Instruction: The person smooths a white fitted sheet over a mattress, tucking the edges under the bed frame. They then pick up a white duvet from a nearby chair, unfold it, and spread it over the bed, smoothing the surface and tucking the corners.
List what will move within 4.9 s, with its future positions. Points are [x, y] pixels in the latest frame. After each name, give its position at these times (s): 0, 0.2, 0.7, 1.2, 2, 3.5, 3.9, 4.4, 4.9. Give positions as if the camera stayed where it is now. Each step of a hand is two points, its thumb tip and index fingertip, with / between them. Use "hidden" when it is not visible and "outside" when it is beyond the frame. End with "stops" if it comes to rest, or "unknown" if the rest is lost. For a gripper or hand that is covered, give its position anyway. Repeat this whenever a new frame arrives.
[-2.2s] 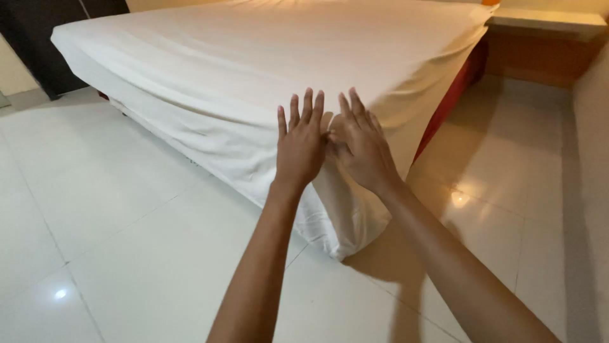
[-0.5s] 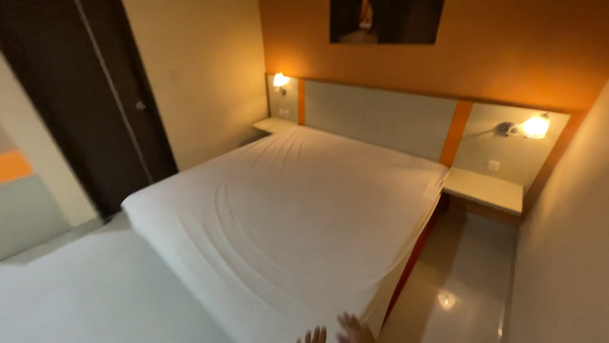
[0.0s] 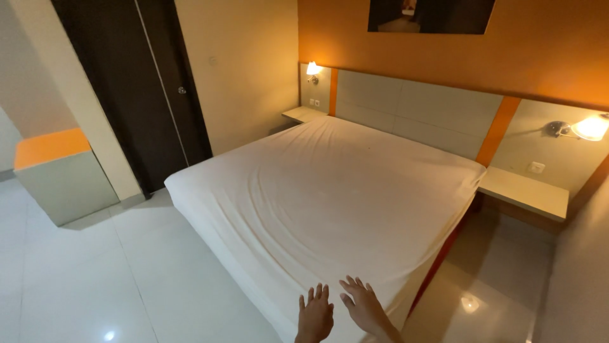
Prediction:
white fitted sheet: [328, 195] [328, 195] [328, 195] [328, 195] [328, 195] [328, 195] [266, 183] [266, 193] [254, 209]
left hand: [330, 307]/[324, 286] [310, 285]/[306, 265] [282, 261]/[280, 242] [281, 237]/[278, 222] [258, 218]/[260, 202] [238, 238]/[249, 226] [238, 238]/[246, 232] [234, 248]/[243, 235] [232, 248]/[240, 240]
right hand: [342, 295]/[340, 283] [323, 273]/[323, 262] [285, 246]/[285, 237] [278, 220]/[278, 214] [264, 209]/[269, 198] [248, 246]/[261, 238] [245, 242]/[251, 233] [233, 251]/[246, 240] [237, 248]/[241, 240]

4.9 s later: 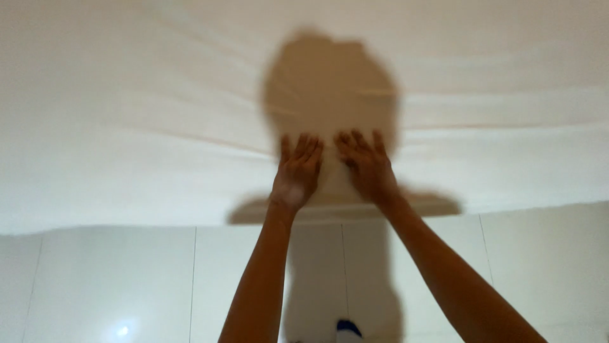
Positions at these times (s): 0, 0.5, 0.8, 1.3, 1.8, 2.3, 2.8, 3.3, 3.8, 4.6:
white fitted sheet: [309, 57] [314, 98] [317, 72] [331, 76] [315, 81] [307, 87] [293, 83] [230, 77] [188, 67] [161, 83]
left hand: [322, 167]/[321, 144] [333, 190]/[336, 166] [327, 195]/[332, 173] [321, 193]/[341, 162] [309, 188]/[327, 167] [303, 194]/[307, 167] [255, 193]/[274, 174] [242, 166]/[254, 144] [188, 145]/[196, 121] [158, 157]/[161, 133]
right hand: [346, 160]/[338, 140] [344, 193]/[337, 167] [340, 192]/[335, 166] [342, 207]/[344, 157] [344, 198]/[335, 182] [327, 200]/[326, 176] [305, 189]/[283, 174] [294, 178]/[278, 158] [229, 149]/[206, 126] [184, 161]/[155, 144]

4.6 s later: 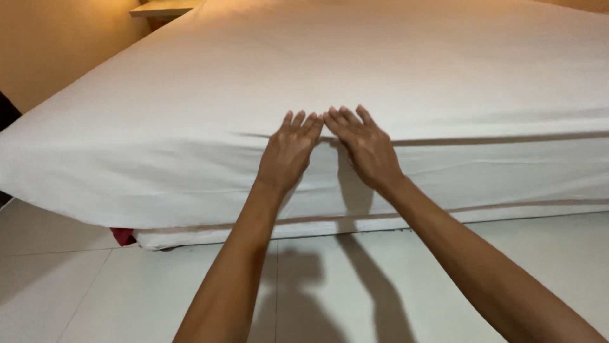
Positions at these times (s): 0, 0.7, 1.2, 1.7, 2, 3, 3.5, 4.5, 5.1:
white fitted sheet: [347, 62] [345, 52] [390, 49] [326, 62] [289, 61] [260, 68] [260, 68] [276, 83] [361, 77]
left hand: [308, 139]/[319, 116] [301, 137]/[310, 112] [302, 139]/[305, 114] [263, 140]/[274, 120] [254, 135]/[260, 117] [248, 140]/[251, 122] [247, 174]/[241, 128] [218, 174]/[231, 151] [278, 100]/[269, 81]
right hand: [336, 135]/[325, 112] [330, 134]/[316, 110] [318, 139]/[312, 108] [286, 141]/[280, 117] [272, 139]/[265, 113] [257, 138]/[250, 119] [254, 164]/[245, 128] [255, 171]/[233, 149] [281, 93]/[295, 75]

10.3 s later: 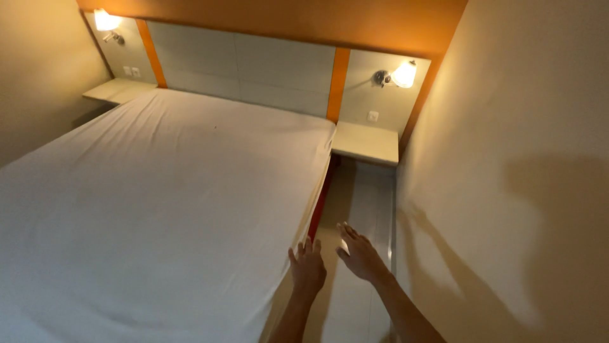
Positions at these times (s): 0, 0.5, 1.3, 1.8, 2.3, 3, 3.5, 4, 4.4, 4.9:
white fitted sheet: [171, 200] [171, 200] [171, 200] [171, 200] [250, 153] [271, 153] [266, 160] [255, 161] [249, 159] [257, 163]
left hand: [316, 263]/[315, 240] [341, 203]/[335, 186] [344, 163]/[336, 153] [338, 171]/[330, 160] [313, 169]/[309, 158] [305, 158]/[303, 152] [305, 168]/[305, 156] [301, 165]/[300, 156] [302, 170]/[298, 162] [296, 169]/[298, 158]
right hand: [337, 249]/[341, 225] [353, 192]/[353, 175] [349, 156]/[346, 142] [336, 159]/[330, 148] [317, 163]/[310, 151] [309, 149]/[303, 143] [309, 168]/[307, 154] [301, 157]/[298, 148] [303, 162]/[297, 156] [296, 166]/[294, 151]

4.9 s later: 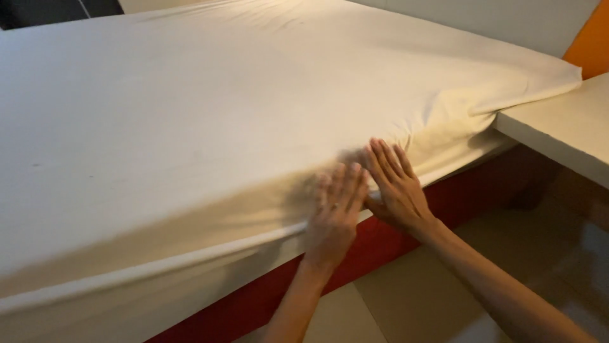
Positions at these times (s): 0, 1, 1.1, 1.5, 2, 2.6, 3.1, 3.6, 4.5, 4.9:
white fitted sheet: [219, 105] [213, 101] [214, 101] [219, 105] [214, 105] [230, 102] [244, 99] [269, 105] [306, 123] [304, 124]
left hand: [342, 199]/[362, 173] [325, 223]/[321, 191] [305, 217]/[316, 191] [299, 214]/[315, 187] [303, 229]/[312, 203] [340, 207]/[340, 186] [367, 174]/[364, 136] [432, 168]/[440, 135] [457, 217]/[474, 186] [458, 211]/[465, 187]
right hand: [359, 193]/[368, 148] [322, 193]/[322, 157] [322, 210]/[320, 172] [326, 220]/[318, 182] [333, 215]/[316, 195] [344, 199]/[338, 175] [369, 180]/[376, 133] [445, 176]/[469, 129] [475, 221]/[480, 174] [474, 198]/[484, 168]

